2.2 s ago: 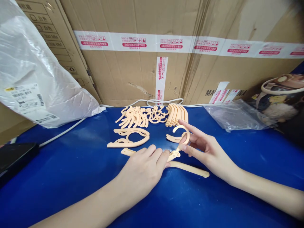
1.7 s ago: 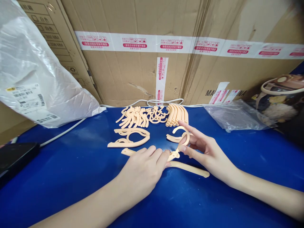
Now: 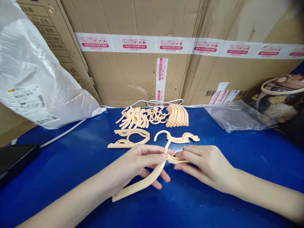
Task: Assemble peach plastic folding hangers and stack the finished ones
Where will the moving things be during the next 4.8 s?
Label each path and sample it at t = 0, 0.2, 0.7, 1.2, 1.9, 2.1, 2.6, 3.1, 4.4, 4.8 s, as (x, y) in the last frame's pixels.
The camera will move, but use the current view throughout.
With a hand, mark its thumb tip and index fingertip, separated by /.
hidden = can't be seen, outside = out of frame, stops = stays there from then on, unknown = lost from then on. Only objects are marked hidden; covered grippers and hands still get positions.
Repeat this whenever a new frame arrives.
peach folding hanger with hook: (162, 160) (163, 159) (163, 158) (176, 145) (196, 154) (197, 143) (196, 146) (191, 147) (193, 142) (193, 143)
peach curved hanger arm: (180, 161) (180, 160) (178, 162) (191, 146) (187, 127) (188, 117) (181, 128) (181, 137) hidden hidden
small peach hanger clip piece: (179, 141) (179, 141) (179, 141) (179, 141) (179, 141) (179, 141) (177, 143) (164, 146) (166, 146) (167, 148)
left hand: (170, 155)/(177, 153) (168, 156)/(177, 153) (170, 158)/(175, 157) (180, 150)/(176, 156) (188, 178)/(189, 166) (185, 171)/(185, 161) (190, 176)/(188, 149) (168, 162)/(165, 161) (171, 151)/(165, 160) (171, 156)/(168, 166)
right hand: (178, 165)/(179, 165) (178, 165)/(178, 165) (178, 167)/(176, 169) (186, 152)/(190, 141) (193, 142)/(192, 143) (198, 131)/(195, 133) (194, 135)/(191, 139) (192, 136)/(192, 139) (185, 160)/(179, 155) (185, 164)/(176, 156)

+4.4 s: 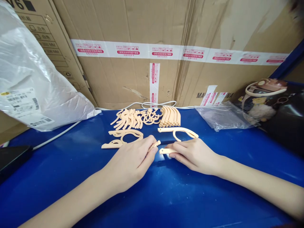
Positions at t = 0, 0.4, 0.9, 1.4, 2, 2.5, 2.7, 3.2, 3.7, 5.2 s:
peach folding hanger with hook: (180, 139) (179, 140) (179, 140) (178, 143) (176, 144) (177, 144) (176, 144) (176, 143) (169, 140) (171, 138)
small peach hanger clip piece: (156, 144) (157, 146) (155, 149) (154, 146) (153, 146) (153, 146) (153, 145) (153, 146) (155, 145) (144, 161)
left hand: (157, 146)/(153, 155) (158, 151)/(156, 161) (161, 157)/(154, 161) (160, 161)/(151, 159) (161, 161)/(151, 162) (161, 163)/(150, 165) (161, 163)/(151, 164) (158, 161)/(150, 167) (155, 154)/(147, 159) (148, 143)/(144, 132)
right hand: (171, 155)/(167, 152) (171, 158)/(165, 153) (172, 159)/(167, 154) (172, 162)/(167, 158) (173, 164)/(166, 162) (172, 164)/(165, 160) (172, 164)/(167, 161) (172, 167)/(165, 154) (181, 134)/(176, 135) (179, 139)/(173, 139)

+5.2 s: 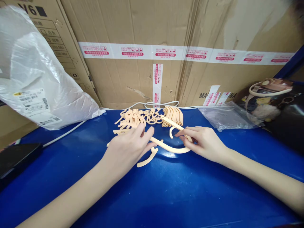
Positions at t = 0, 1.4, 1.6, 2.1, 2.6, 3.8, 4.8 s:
peach folding hanger with hook: (175, 137) (181, 141) (181, 139) (176, 140) (173, 146) (153, 151) (151, 153)
small peach hanger clip piece: (148, 159) (163, 133) (169, 141) (162, 146) hidden hidden hidden
left hand: (153, 141)/(148, 131) (162, 155)/(155, 149) (161, 154)/(156, 152) (157, 151)/(158, 148) (154, 148)/(158, 145) (151, 145)/(151, 145) (151, 148)/(157, 149)
right hand: (183, 138)/(176, 137) (185, 124)/(184, 126) (184, 127)/(182, 120) (181, 132)/(180, 119) (178, 138)/(174, 130) (162, 142)/(161, 141) (184, 141)/(178, 147)

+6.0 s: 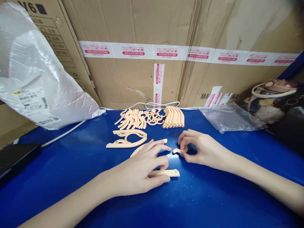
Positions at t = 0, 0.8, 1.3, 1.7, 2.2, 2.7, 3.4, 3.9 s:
peach folding hanger with hook: (154, 161) (155, 151) (155, 151) (155, 151) (155, 154) (156, 155) (158, 165) (165, 162)
small peach hanger clip piece: (182, 151) (184, 149) (181, 150) (181, 153) (180, 156) (183, 160) (186, 171) (178, 160)
left hand: (169, 178)/(162, 178) (169, 159)/(162, 161) (169, 159)/(163, 166) (169, 162)/(164, 167) (168, 163)/(164, 169) (168, 166)/(163, 170) (165, 161)/(160, 168) (159, 156)/(164, 152)
right hand: (183, 152)/(184, 153) (179, 152)/(179, 159) (175, 153)/(178, 161) (177, 156)/(184, 162) (179, 158)/(181, 158) (178, 160)/(177, 157) (183, 186)/(183, 183) (190, 160)/(183, 174)

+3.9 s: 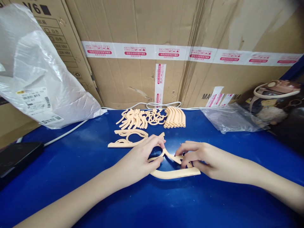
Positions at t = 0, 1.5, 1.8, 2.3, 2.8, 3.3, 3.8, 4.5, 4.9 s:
peach folding hanger with hook: (167, 162) (172, 161) (174, 162) (171, 150) (171, 155) (145, 131) (133, 133) stops
left hand: (161, 156)/(165, 152) (154, 156)/(174, 152) (162, 163)/(174, 153) (165, 165)/(167, 138) (170, 180)/(170, 136) (145, 142)/(150, 119) (129, 141)/(135, 124) (132, 143)/(136, 126) (132, 143)/(137, 127)
right hand: (192, 160)/(185, 174) (184, 146)/(179, 148) (185, 155)/(176, 157) (181, 143)/(187, 151) (182, 145)/(187, 155) (180, 146)/(175, 145) (177, 150)/(170, 144) (176, 153)/(167, 141) (176, 154)/(166, 142)

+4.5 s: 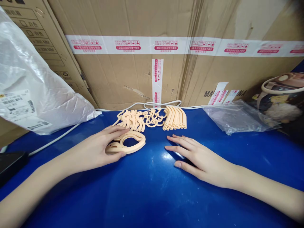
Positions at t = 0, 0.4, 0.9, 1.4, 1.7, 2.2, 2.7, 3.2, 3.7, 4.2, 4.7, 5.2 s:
peach folding hanger with hook: (127, 141) (127, 142) (122, 142) (122, 142) (122, 142) (123, 142) (123, 142) (123, 143) (114, 142) (109, 141) stops
folded peach plastic hanger: (128, 146) (128, 146) (128, 146) (128, 146) (128, 146) (124, 147) (125, 147) (125, 147) (115, 146) (110, 146) stops
left hand: (124, 152)/(130, 131) (125, 152)/(131, 132) (105, 131)/(109, 128) (110, 140)/(110, 139) (102, 136)/(101, 134) (102, 156)/(97, 157) (107, 154)/(108, 117) (107, 155)/(112, 118) (98, 151)/(105, 121) (90, 150)/(102, 122) stops

